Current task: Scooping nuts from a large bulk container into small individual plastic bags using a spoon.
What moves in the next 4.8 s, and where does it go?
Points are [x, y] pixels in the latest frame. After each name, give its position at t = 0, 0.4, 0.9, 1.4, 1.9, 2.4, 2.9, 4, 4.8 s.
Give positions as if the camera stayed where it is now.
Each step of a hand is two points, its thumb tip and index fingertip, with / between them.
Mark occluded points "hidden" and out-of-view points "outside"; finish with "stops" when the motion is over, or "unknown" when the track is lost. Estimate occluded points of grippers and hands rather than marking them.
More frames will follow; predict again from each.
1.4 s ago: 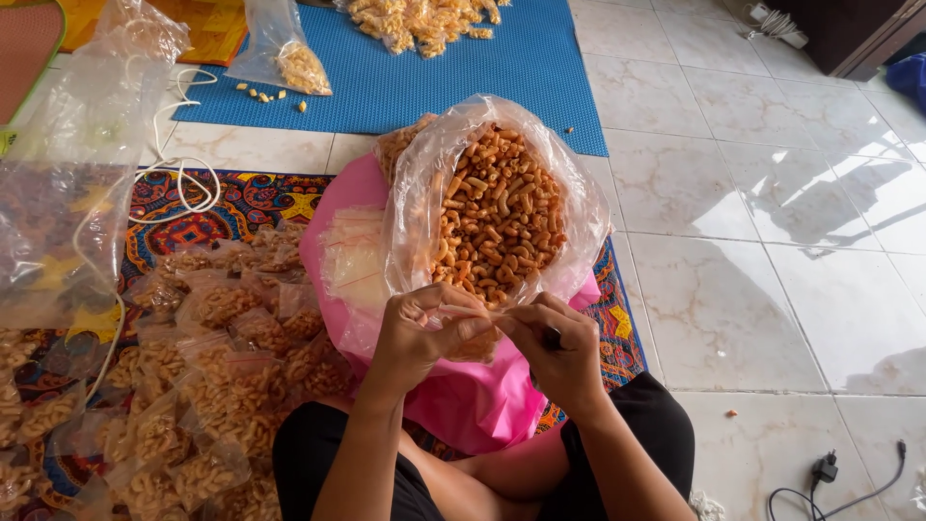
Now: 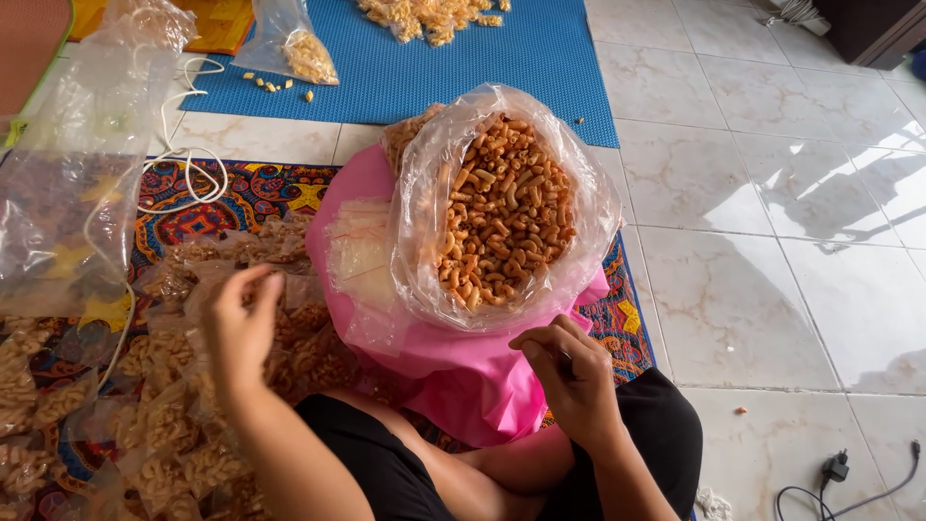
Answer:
small empty clear zip bag: hidden [368, 280] [486, 340] [513, 298] [508, 260] [467, 280] [461, 288] [479, 344] [483, 350]
metal spoon: [564, 368] [561, 368] [550, 396] [584, 336] [542, 371] [530, 363] [509, 344] hidden hidden
left hand: [278, 280]/[264, 267] [369, 256]/[355, 261] [465, 333]/[468, 318] [481, 322]/[491, 320] [487, 328]/[493, 317] [493, 324]/[468, 333] [478, 309]/[472, 315] [468, 356]/[452, 335] [481, 343]/[506, 323]
right hand: [525, 348]/[515, 349] [522, 351]/[512, 352] [510, 355]/[509, 318] [546, 312]/[544, 311] [502, 334]/[496, 308] [494, 334]/[497, 310] [494, 320]/[487, 294] [494, 357]/[484, 339] [516, 338]/[519, 324]

